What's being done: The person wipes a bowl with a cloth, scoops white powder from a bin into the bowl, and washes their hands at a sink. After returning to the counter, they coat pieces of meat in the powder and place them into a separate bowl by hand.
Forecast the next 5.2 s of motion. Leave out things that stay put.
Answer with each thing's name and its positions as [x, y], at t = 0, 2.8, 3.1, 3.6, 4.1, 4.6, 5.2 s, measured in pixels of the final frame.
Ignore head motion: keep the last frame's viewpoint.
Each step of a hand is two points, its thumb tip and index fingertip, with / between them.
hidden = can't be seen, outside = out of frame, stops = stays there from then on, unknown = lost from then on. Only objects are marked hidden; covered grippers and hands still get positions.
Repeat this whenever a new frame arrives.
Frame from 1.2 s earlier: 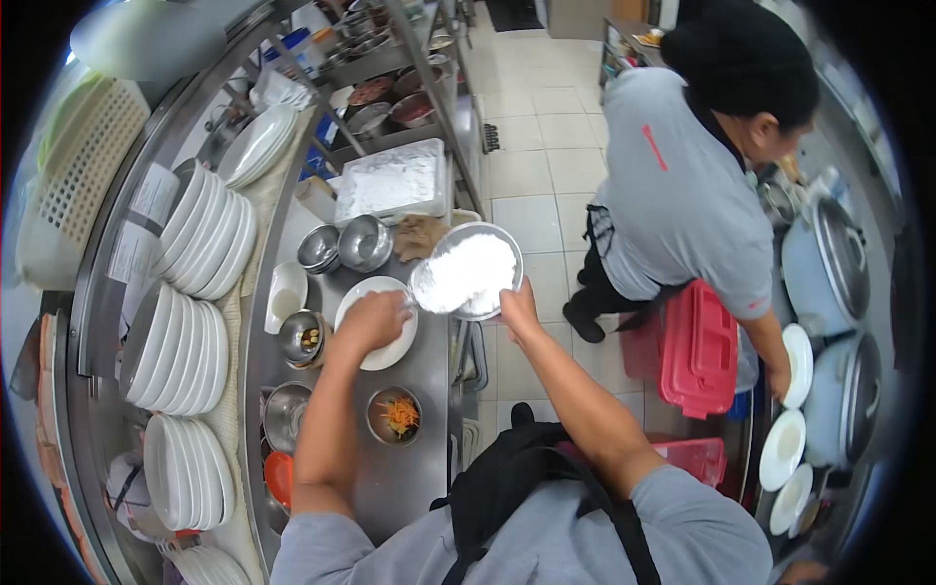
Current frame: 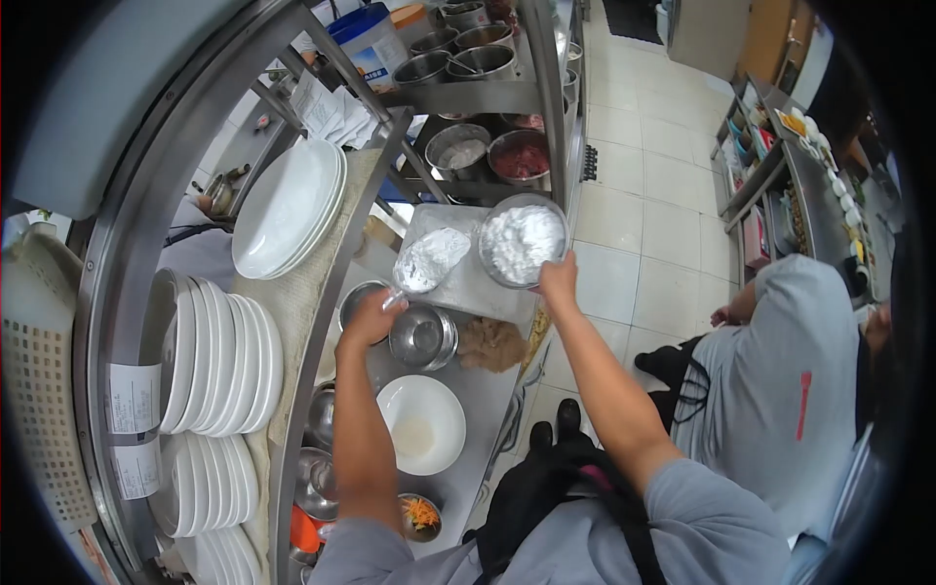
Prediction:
steel bowl of white powder: [524, 240] outside stops
red plastic lid: [717, 502] [717, 502] [723, 502] [684, 512] outside [642, 579] [671, 580]
left hand: [406, 300]/[402, 292] [609, 558]/[608, 546] [624, 550]/[622, 542] [665, 509]/[659, 508] [643, 572]/[648, 558] [657, 556]/[655, 543] [671, 551]/[664, 544]
right hand: [548, 263]/[559, 246] outside [722, 557]/[719, 551] [685, 578]/[673, 565] outside outside outside

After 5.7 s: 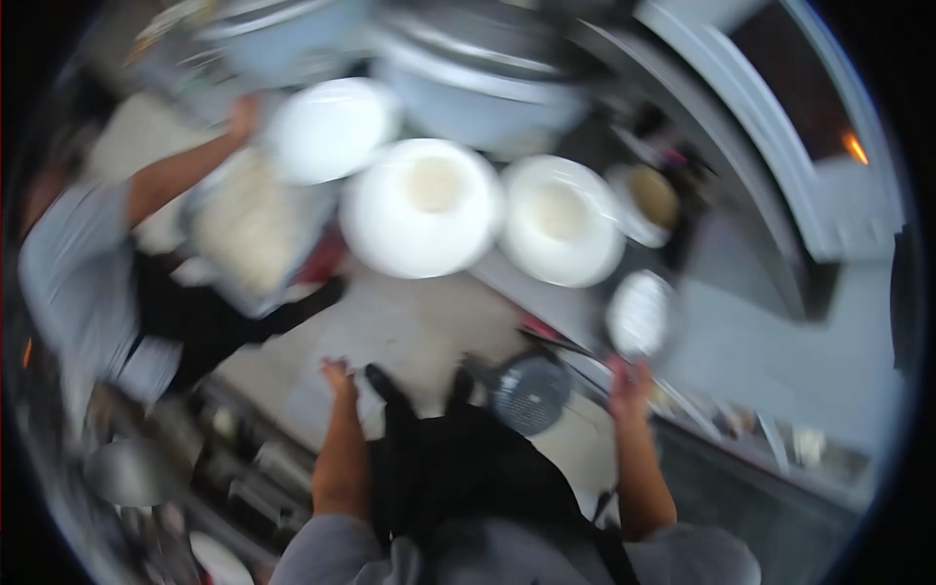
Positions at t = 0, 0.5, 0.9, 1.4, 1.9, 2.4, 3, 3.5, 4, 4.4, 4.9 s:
steel bowl of white powder: [641, 314] [448, 364] [266, 393] [136, 444] [103, 390] [87, 265] [66, 182] [91, 121] [74, 117] [61, 129] [47, 156]
red plastic bin: [427, 349] [448, 405] [448, 405] hidden hidden hidden hidden hidden hidden hidden hidden

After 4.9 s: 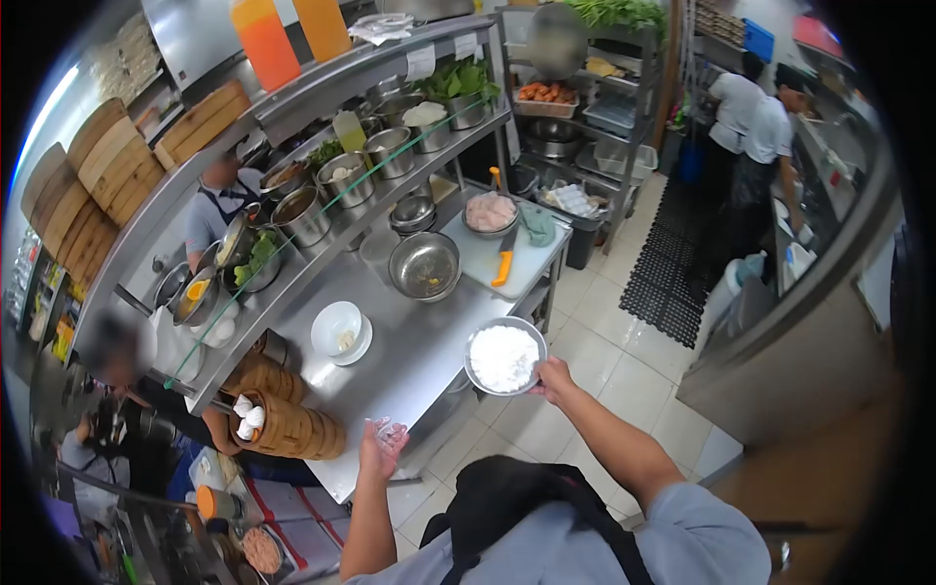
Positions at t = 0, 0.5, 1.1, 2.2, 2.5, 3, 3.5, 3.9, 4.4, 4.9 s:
steel bowl of white powder: [505, 355] [452, 322] [446, 310] stops
large steel bowl with food residue: [424, 266] [424, 266] [418, 257] [416, 259] [416, 259] [417, 255] [417, 215] [414, 203] [423, 204] [423, 204]
stack of small steel bowls: [412, 214] [412, 214] [412, 214] [459, 195] [460, 183] [458, 173] stops
left hand: [367, 414]/[388, 415] [375, 361]/[393, 359] [428, 399]/[436, 397] [445, 422]/[448, 425] [441, 426]/[444, 425] [460, 459]/[464, 449] [450, 473]/[454, 462] [457, 481]/[461, 471] [436, 483]/[441, 473] [429, 268]/[432, 273]
right hand: [533, 369]/[532, 359] [478, 322]/[478, 318] [450, 239]/[456, 245] [452, 173]/[461, 168] [457, 171]/[463, 162] [437, 235]/[434, 240] [438, 203]/[439, 206] [430, 202]/[432, 207] [367, 243]/[369, 246] [551, 194]/[542, 198]

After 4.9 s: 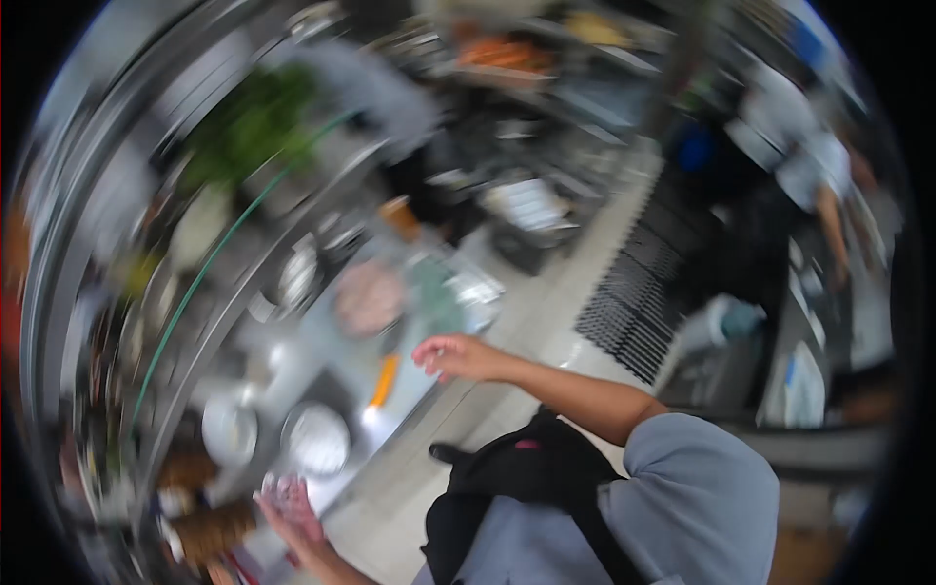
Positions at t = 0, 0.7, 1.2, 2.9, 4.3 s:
green cloth: [434, 297] hidden hidden hidden [461, 311]
left hand: [257, 495]/[270, 473] [732, 186]/[732, 198] [810, 269]/[812, 271] [807, 276]/[803, 281] [512, 505]/[508, 504]
right hand: [426, 359]/[415, 355] [800, 280]/[796, 277] [831, 307]/[829, 307] [802, 278]/[810, 287] [459, 311]/[449, 300]

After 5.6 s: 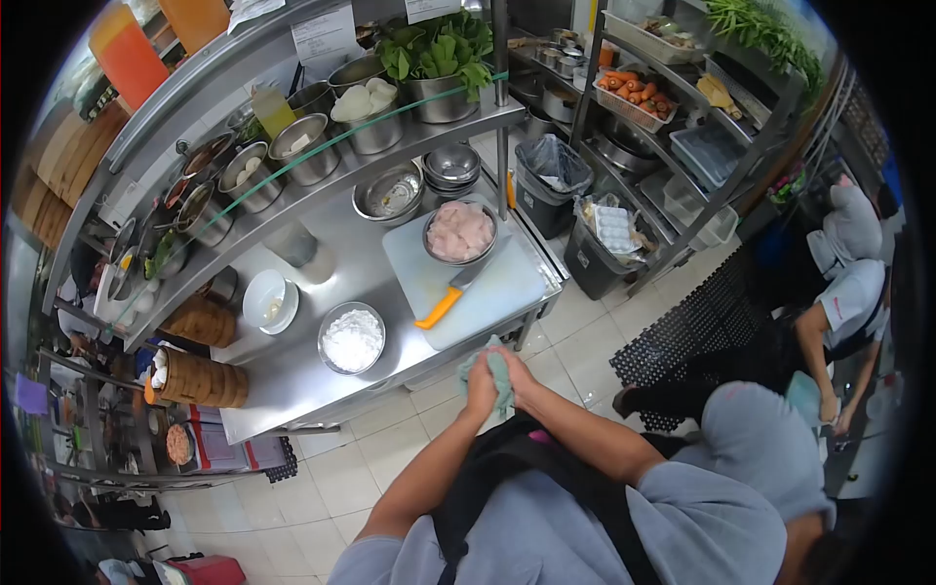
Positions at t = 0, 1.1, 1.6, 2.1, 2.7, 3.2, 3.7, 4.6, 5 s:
steel bowl of white powder: [351, 338] [351, 338] [351, 338] [351, 338] [351, 338] [351, 338] [351, 338] [375, 328] [380, 315]
green cloth: [497, 379] [566, 320] [593, 303] [540, 257] [538, 266] stops
orange-handled knife: [450, 297] [518, 262] [538, 229] [515, 200] stops
steel strainer bowl of raw meat: [459, 231] [459, 231] [459, 231] [459, 231] [461, 231] [393, 277] [280, 379] [306, 362] [314, 352]
left hand: [494, 354]/[497, 349] [520, 282]/[516, 268] [531, 223]/[533, 223] [391, 343]/[390, 344] [422, 271]/[426, 270] [355, 291]/[357, 281] [268, 404]/[259, 393] [293, 382]/[291, 379] [300, 352]/[287, 343]
right hand: [497, 343]/[482, 349] [578, 300]/[574, 294] [599, 287]/[594, 281] [531, 250]/[532, 236] [488, 221]/[492, 220] [424, 270]/[427, 266] [457, 253]/[466, 260] [400, 316]/[404, 313] [425, 285]/[429, 276]

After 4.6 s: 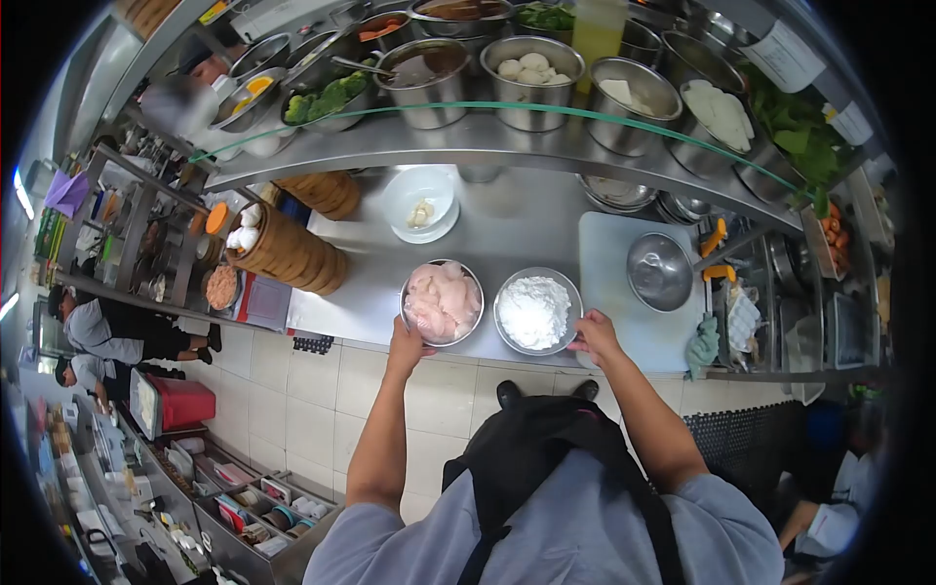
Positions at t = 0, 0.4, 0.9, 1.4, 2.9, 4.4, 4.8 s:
shiny steel mixing bowl: [660, 272] [660, 272] [648, 279] [639, 281] stops
piece of raw meat: hidden hidden [464, 291] [550, 290] [553, 294] [548, 287] [546, 287]
left hand: [417, 318]/[414, 311] [459, 305]/[446, 286] [470, 290]/[469, 280] [552, 289]/[553, 274] [452, 345]/[455, 330] [457, 297]/[452, 289] [451, 299]/[446, 294]
right hand: [574, 319]/[580, 318] [618, 308]/[625, 301] [635, 316]/[631, 312] [613, 293]/[610, 284] [551, 293]/[554, 274] [544, 292]/[541, 277] [543, 292]/[543, 276]

